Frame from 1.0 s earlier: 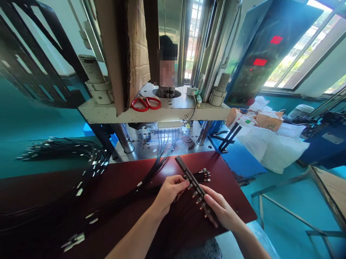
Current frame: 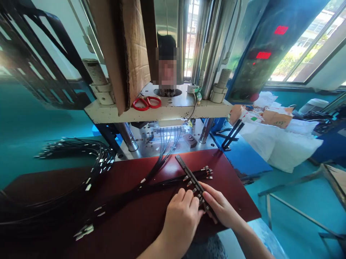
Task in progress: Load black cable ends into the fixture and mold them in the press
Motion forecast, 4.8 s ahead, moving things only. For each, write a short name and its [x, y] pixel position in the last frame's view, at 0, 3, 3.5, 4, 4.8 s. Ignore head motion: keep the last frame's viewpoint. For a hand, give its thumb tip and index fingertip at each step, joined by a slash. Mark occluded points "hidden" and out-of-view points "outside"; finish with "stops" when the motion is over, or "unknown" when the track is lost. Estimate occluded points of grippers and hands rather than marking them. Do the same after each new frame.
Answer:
metal fixture bar: [196, 189] [193, 180] stops
bunch of black cables: [162, 160] [166, 154] [164, 153] [174, 159] [192, 175]
bunch of black cables: [181, 205] [186, 191] stops
left hand: [198, 209]/[198, 208] [165, 154]/[164, 155] [166, 151]/[163, 152] [173, 152]/[180, 154] [201, 172]/[203, 180]

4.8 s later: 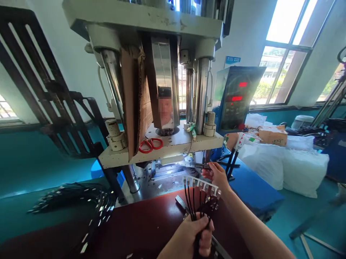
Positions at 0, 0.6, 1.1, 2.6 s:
metal fixture bar: [202, 166] [219, 192] [214, 191] [222, 204]
bunch of black cables: [197, 216] [190, 210] [185, 207] [175, 227]
right hand: [208, 162]/[208, 164] [240, 193]/[239, 191] [216, 185]/[213, 183] [249, 239]/[241, 227]

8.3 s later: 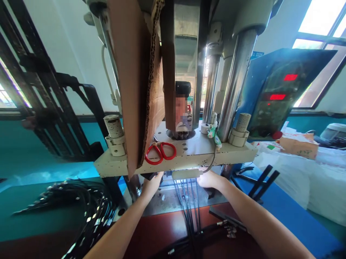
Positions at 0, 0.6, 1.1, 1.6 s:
left hand: [162, 171]/[163, 172] [162, 170]/[164, 172] [193, 187]/[191, 178] [196, 182]/[195, 174]

